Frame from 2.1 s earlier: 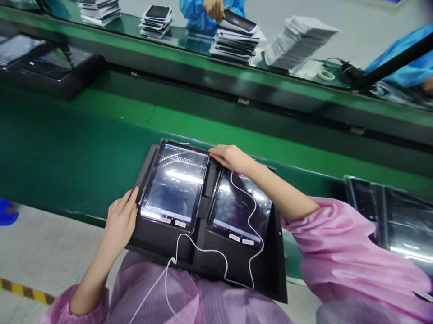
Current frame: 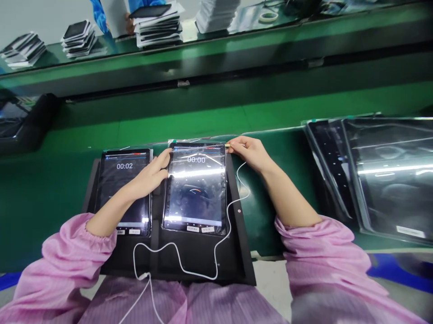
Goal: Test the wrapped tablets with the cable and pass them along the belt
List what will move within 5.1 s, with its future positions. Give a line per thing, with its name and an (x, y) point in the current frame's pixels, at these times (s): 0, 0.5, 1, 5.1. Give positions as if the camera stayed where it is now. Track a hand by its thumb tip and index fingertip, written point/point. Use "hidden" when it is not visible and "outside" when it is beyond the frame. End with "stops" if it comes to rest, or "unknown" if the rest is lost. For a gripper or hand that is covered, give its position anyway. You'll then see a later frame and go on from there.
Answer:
white earphone cable: (211, 274) (204, 284) (195, 267) hidden
left hand: (166, 175)/(172, 149) (155, 202)/(174, 184) (141, 291)/(151, 285) unknown
right hand: (230, 143)/(227, 146) (224, 182)/(215, 173) (197, 234)/(192, 220) (214, 232)/(210, 241)

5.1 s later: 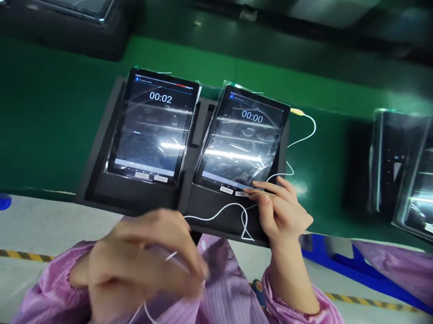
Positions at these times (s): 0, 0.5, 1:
right hand: (259, 194)/(249, 203) (260, 191)/(249, 200) (309, 167)/(285, 174)

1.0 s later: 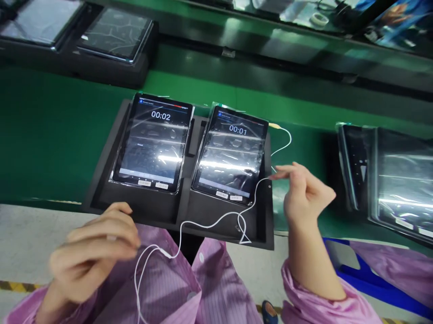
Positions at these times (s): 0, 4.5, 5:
white earphone cable: (227, 214) (233, 207) (233, 212)
wrapped tablet with white labels: (406, 184) (406, 184) (432, 181)
right hand: (290, 171)/(272, 178) (407, 227)/(403, 230) outside

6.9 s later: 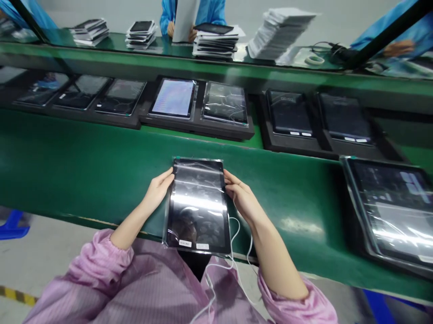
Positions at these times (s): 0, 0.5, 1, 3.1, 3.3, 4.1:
white earphone cable: (233, 248) (233, 248) (228, 260) hidden (229, 252) (213, 255)
wrapped tablet with white labels: (198, 204) (199, 206) (198, 206) (195, 185) stops
left hand: (174, 174)/(176, 169) (174, 174)/(178, 168) (172, 215)/(173, 203) (216, 233)/(217, 216) (197, 218)/(202, 210) (203, 231)/(203, 215)
right hand: (226, 186)/(218, 170) (227, 194)/(221, 175) (229, 241)/(222, 222) unknown

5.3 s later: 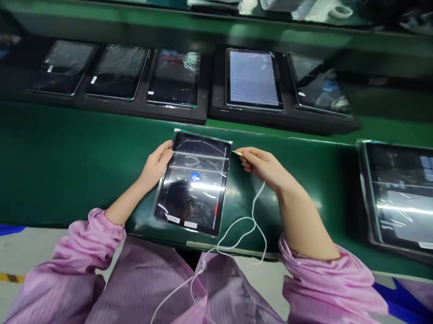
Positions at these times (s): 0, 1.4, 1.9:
white earphone cable: (244, 229) (268, 227) (261, 236)
wrapped tablet with white labels: (194, 182) (209, 174) (211, 170)
left hand: (172, 151)/(172, 141) (200, 164)/(196, 138) (198, 163)/(196, 137)
right hand: (240, 151)/(238, 153) (272, 202)/(258, 197) (235, 268)/(221, 266)

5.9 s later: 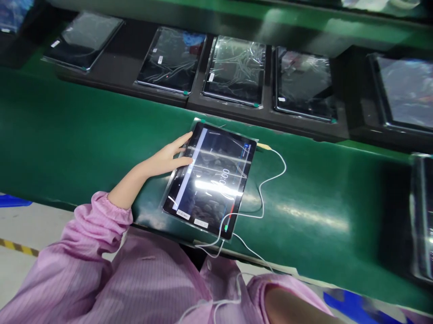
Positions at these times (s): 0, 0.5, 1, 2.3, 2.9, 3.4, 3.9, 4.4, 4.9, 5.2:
white earphone cable: hidden hidden (247, 215) (246, 213) (236, 208) (224, 200) (257, 228) (278, 267) (280, 276) (282, 283)
wrapped tablet with white labels: (211, 180) (212, 179) (211, 180) (209, 196) (197, 213) (239, 139) (286, 57) stops
wrapped tablet with gray window on screen: (425, 216) (425, 216) (425, 216) (425, 216) (425, 216) (425, 216) (425, 216) (425, 216) outside outside
left hand: (192, 161)/(195, 131) (194, 161)/(196, 131) (193, 161)/(195, 131) (190, 157)/(194, 146) (158, 176)/(160, 167) unknown

